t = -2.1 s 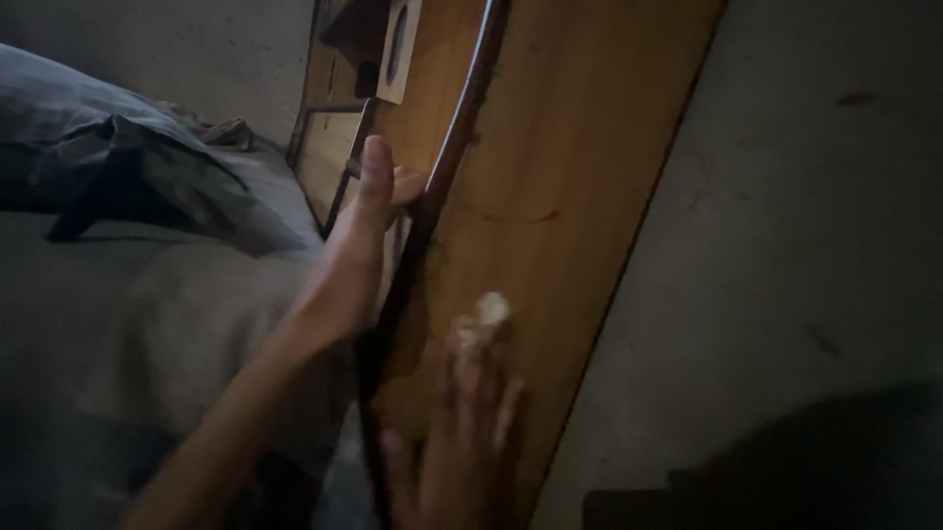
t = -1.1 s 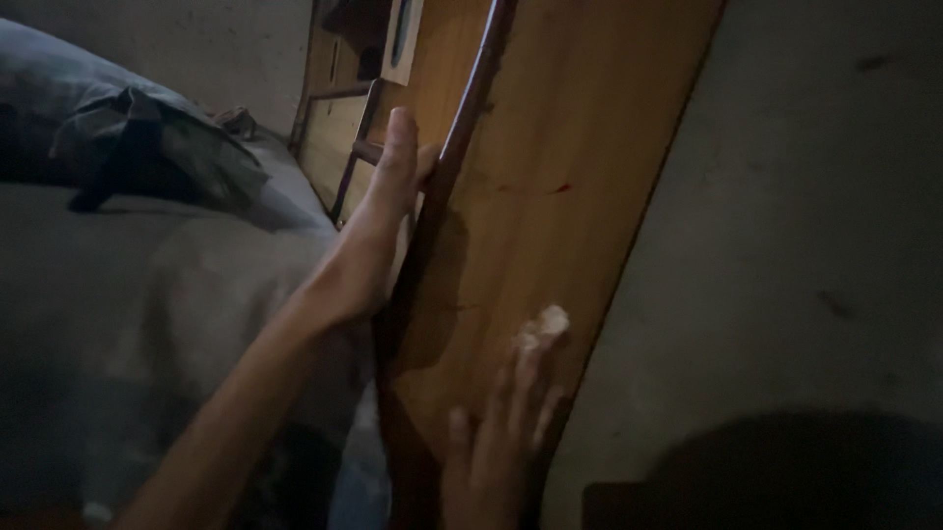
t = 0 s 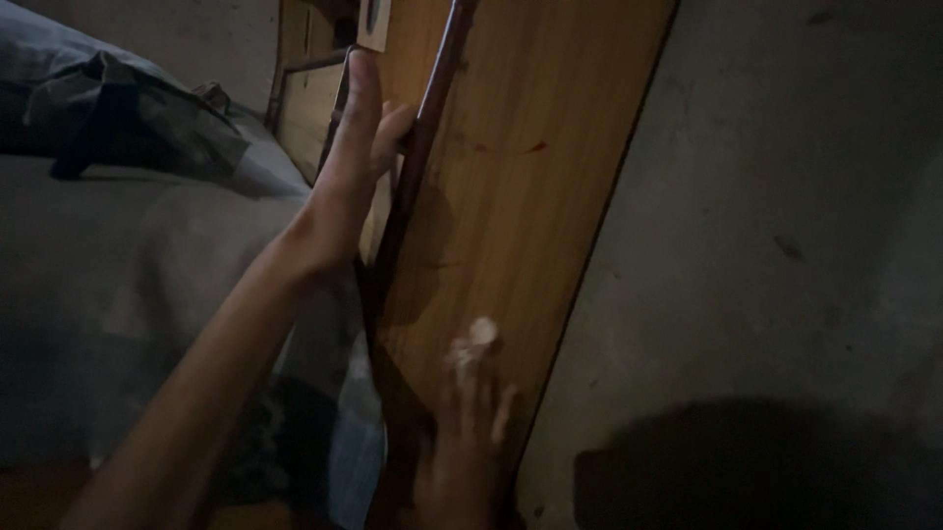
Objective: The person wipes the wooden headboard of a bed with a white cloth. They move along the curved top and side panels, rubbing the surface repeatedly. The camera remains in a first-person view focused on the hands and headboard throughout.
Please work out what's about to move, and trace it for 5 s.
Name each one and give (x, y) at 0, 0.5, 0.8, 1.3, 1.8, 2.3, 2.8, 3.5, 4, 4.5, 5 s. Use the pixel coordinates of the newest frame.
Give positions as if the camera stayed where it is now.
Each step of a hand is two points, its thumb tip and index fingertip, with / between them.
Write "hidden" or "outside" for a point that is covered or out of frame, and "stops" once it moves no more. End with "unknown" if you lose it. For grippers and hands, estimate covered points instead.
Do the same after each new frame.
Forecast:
small white cloth: hidden (546, 310) (459, 292) (542, 292) (551, 306) (499, 343) (552, 355) (462, 411) (544, 426) (550, 393) (454, 292)
left hand: (340, 97)/(403, 60) (441, 198)/(402, 103) (440, 244)/(418, 152) (447, 254)/(427, 167) (423, 259)/(436, 171) (430, 324)/(453, 246) (425, 324)/(440, 258) (454, 345)/(485, 292) (441, 357)/(481, 297) (394, 394)/(461, 305) (382, 305)/(392, 222)

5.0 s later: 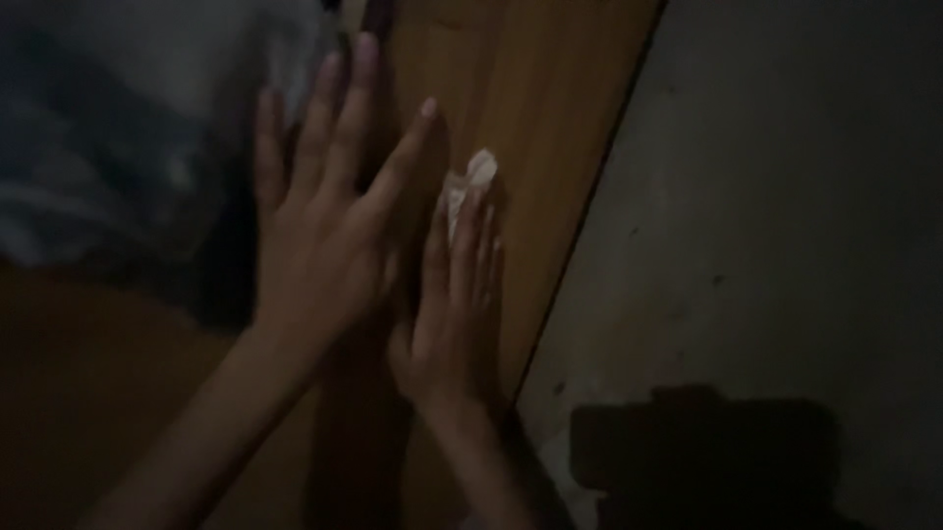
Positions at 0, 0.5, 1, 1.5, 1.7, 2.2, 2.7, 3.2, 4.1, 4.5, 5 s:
small white cloth: (470, 184) (441, 256) (518, 332) (460, 348) (355, 360) (412, 367) (462, 384) (307, 397) (474, 437) (422, 448) (280, 443)
left hand: (403, 177)/(424, 92) (387, 306)/(388, 234) (353, 326)/(342, 251) (301, 409)/(318, 324) (292, 455)/(307, 377) (298, 516)/(279, 412) (299, 512)/(277, 403) outside/(273, 421) outside/(271, 499) outside/(240, 496) outside/(238, 510)
right hand: (397, 270)/(453, 198) (375, 329)/(425, 267) (439, 374)/(502, 329) (362, 413)/(435, 354) (310, 450)/(343, 378) (330, 449)/(380, 382) (373, 436)/(437, 385) (229, 501)/(288, 416) (393, 466)/(467, 422) (322, 496)/(403, 442) outside/(263, 489)

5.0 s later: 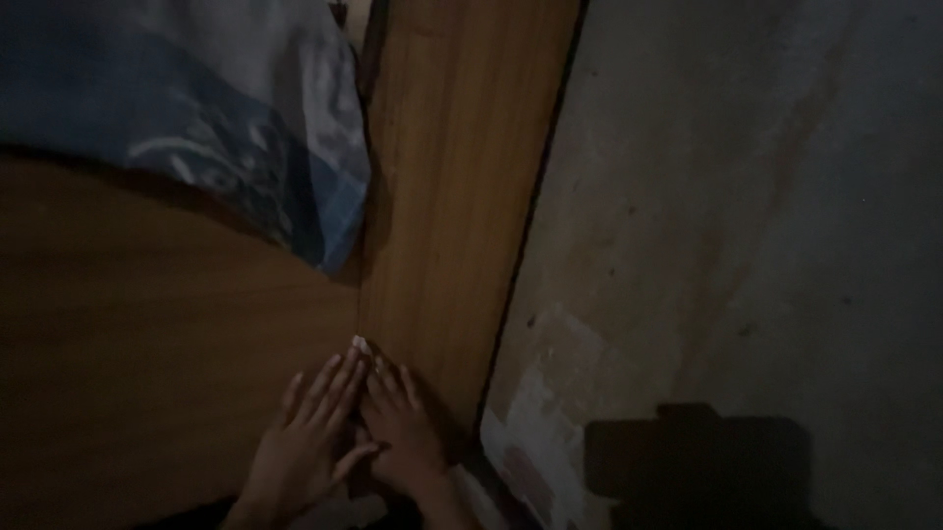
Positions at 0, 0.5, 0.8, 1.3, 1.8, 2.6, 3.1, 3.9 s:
small white cloth: (361, 346) (444, 335) (437, 330) (325, 309) (370, 299) (427, 311) (329, 333) (333, 344)
left hand: (380, 451)/(358, 367) (369, 447)/(344, 362) (364, 440)/(336, 357) (339, 402)/(301, 326) (337, 407)/(300, 327) (338, 408)/(295, 328) (338, 416)/(304, 338) (343, 422)/(310, 344)
right hand: (352, 423)/(354, 380) (392, 385)/(429, 341) (374, 374)/(423, 335) (293, 383)/(316, 322) (326, 366)/(356, 311) (356, 351)/(401, 313) (306, 405)/(329, 345) (297, 423)/(331, 354)

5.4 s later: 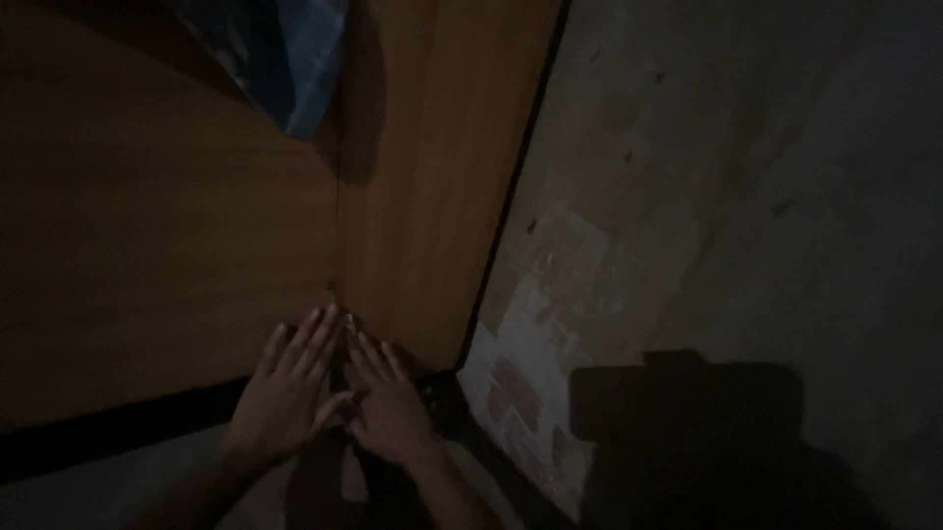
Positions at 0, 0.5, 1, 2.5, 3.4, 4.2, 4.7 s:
small white cloth: (349, 322) (435, 307) (469, 317) (480, 296) (374, 233) (457, 219) (351, 230)
left hand: (352, 399)/(335, 325) (354, 414)/(336, 338) (350, 418)/(328, 336) (350, 403)/(337, 322) (347, 346)/(322, 266) (342, 331)/(313, 254) (339, 331)/(313, 254)
right hand: (347, 414)/(340, 373) (381, 355)/(420, 312) (411, 332)/(459, 315) (417, 324)/(465, 296) (338, 289)/(367, 238) (382, 256)/(438, 222) (321, 299)/(341, 242)

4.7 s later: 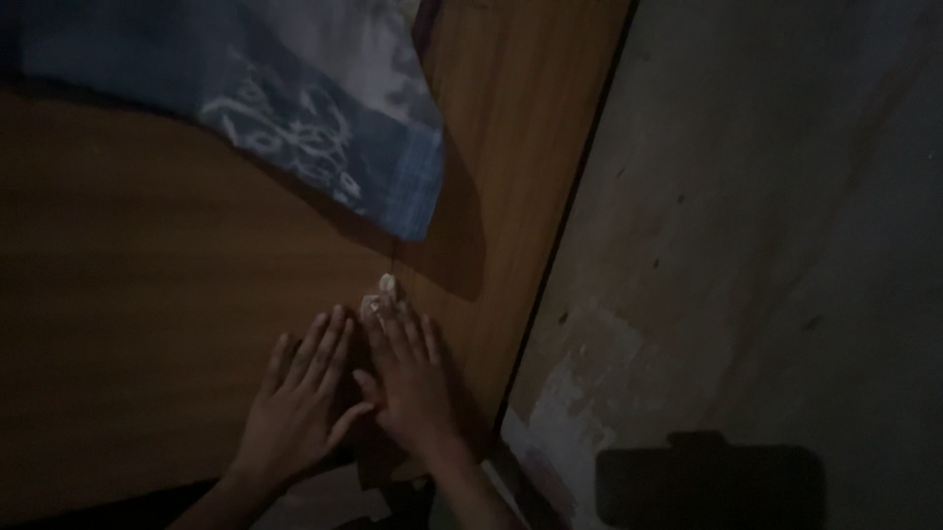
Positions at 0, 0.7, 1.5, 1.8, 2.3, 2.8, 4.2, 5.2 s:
small white cloth: (382, 294) (540, 282) (465, 231) (552, 238) (420, 273) hidden (282, 243) (198, 202)
left hand: (373, 404)/(347, 323) (370, 402)/(340, 319) (371, 401)/(342, 317) (375, 397)/(342, 311) (368, 368)/(326, 292) (375, 367)/(340, 286) (270, 292)/(213, 212) (162, 323)/(91, 252)
right hand: (353, 369)/(371, 306) (490, 302)/(541, 282) (404, 292)/(435, 266) (489, 256)/(546, 235) (372, 328)/(404, 284) (381, 291)/(398, 272) (274, 321)/(273, 255) (196, 320)/(190, 236)

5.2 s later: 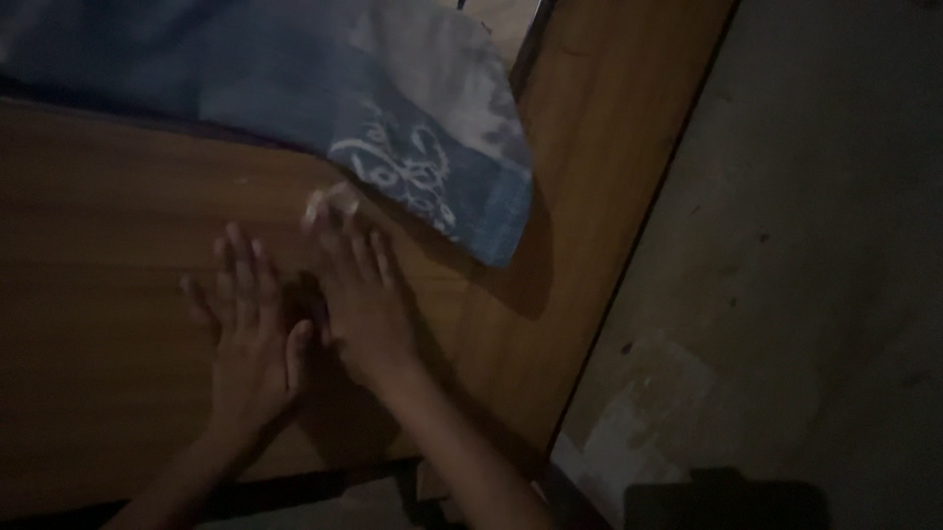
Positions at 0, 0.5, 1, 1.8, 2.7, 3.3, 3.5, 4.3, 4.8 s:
small white cloth: (330, 205) (327, 245) (324, 290) (358, 280) (293, 291) (295, 253) (306, 253) (209, 225) (386, 227)
left hand: (303, 312)/(255, 245) (313, 344)/(309, 282) (298, 309)/(301, 277) (297, 333)/(293, 312) (286, 307)/(273, 287) (269, 309)/(260, 267) (253, 308)/(229, 251) (231, 311)/(179, 239) (240, 302)/(185, 235)
right hand: (318, 311)/(321, 235) (326, 355)/(325, 344) (343, 270)/(350, 263) (384, 225)/(388, 213) (306, 339)/(297, 305) (297, 333)/(294, 275) (290, 332)/(294, 263) (225, 330)/(214, 249) (368, 251)/(424, 218)

